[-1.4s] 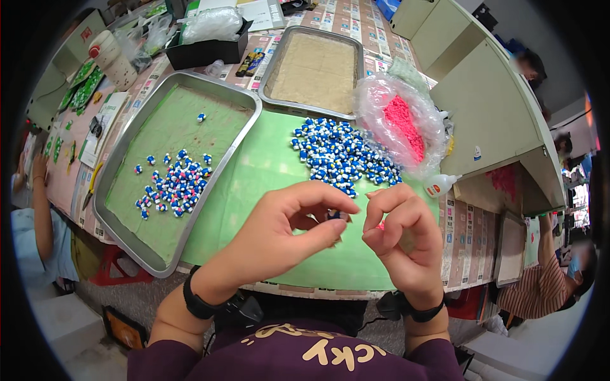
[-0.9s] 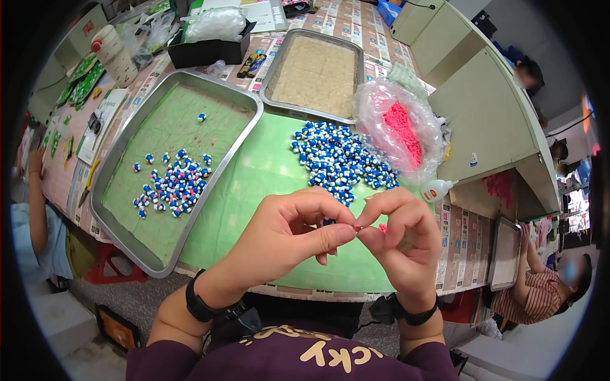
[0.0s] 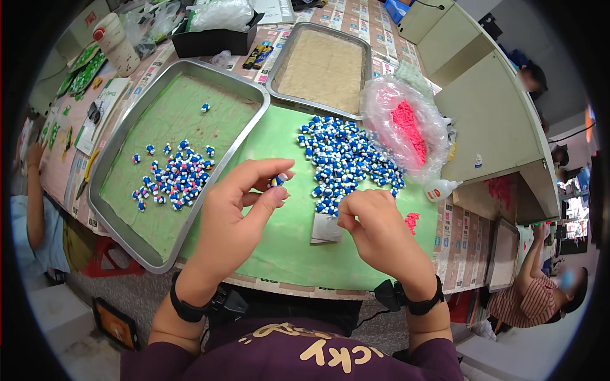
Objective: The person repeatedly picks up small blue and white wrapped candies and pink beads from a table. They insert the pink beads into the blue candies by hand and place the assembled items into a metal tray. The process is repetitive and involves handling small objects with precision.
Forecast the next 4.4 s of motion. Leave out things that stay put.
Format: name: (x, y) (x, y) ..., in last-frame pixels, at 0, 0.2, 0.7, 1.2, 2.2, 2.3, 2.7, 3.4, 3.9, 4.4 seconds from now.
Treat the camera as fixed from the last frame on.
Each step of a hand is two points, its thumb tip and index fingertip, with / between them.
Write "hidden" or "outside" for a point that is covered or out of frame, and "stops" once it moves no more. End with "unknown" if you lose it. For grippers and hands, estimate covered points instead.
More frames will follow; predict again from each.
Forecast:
blue and white candy: (277, 180) (283, 186) (344, 199) (346, 195) hidden hidden hidden hidden hidden hidden
blue and white candy: hidden hidden hidden hidden hidden hidden hidden hidden (322, 204) (286, 192)
small pink bead: hidden hidden hidden hidden hidden hidden hidden (363, 230) (358, 213) hidden
left hand: (281, 190)/(292, 169) (286, 197)/(296, 170) (332, 212)/(335, 188) (340, 215)/(338, 195) (305, 192)/(315, 180) (313, 197)/(321, 186) (304, 194)/(313, 186) (355, 230)/(359, 230) (325, 213)/(335, 198) (283, 198)/(292, 180)
right hand: (358, 222)/(351, 223) (355, 222)/(346, 223) (356, 208)/(387, 211) (350, 205)/(378, 212) (384, 222)/(384, 223) (382, 224)/(382, 223) (388, 215)/(391, 213) (363, 228)/(382, 232) (365, 215)/(376, 219) (354, 224)/(351, 222)

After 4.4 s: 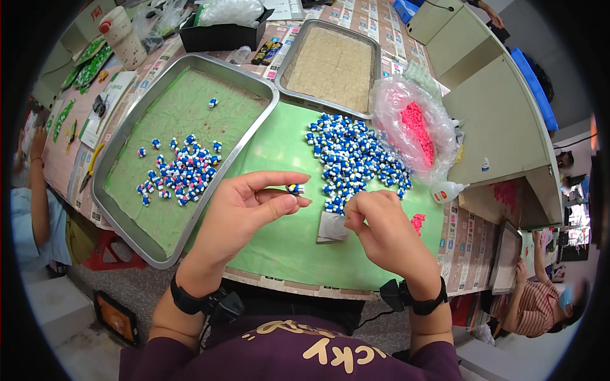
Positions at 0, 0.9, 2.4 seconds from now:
blue and white candy: (295, 190) (351, 201) hidden
left hand: (292, 195)/(301, 178) (344, 218)/(346, 197) (318, 190)/(321, 180)
right hand: (361, 223)/(359, 221) (357, 208)/(382, 218) (392, 220)/(393, 218)

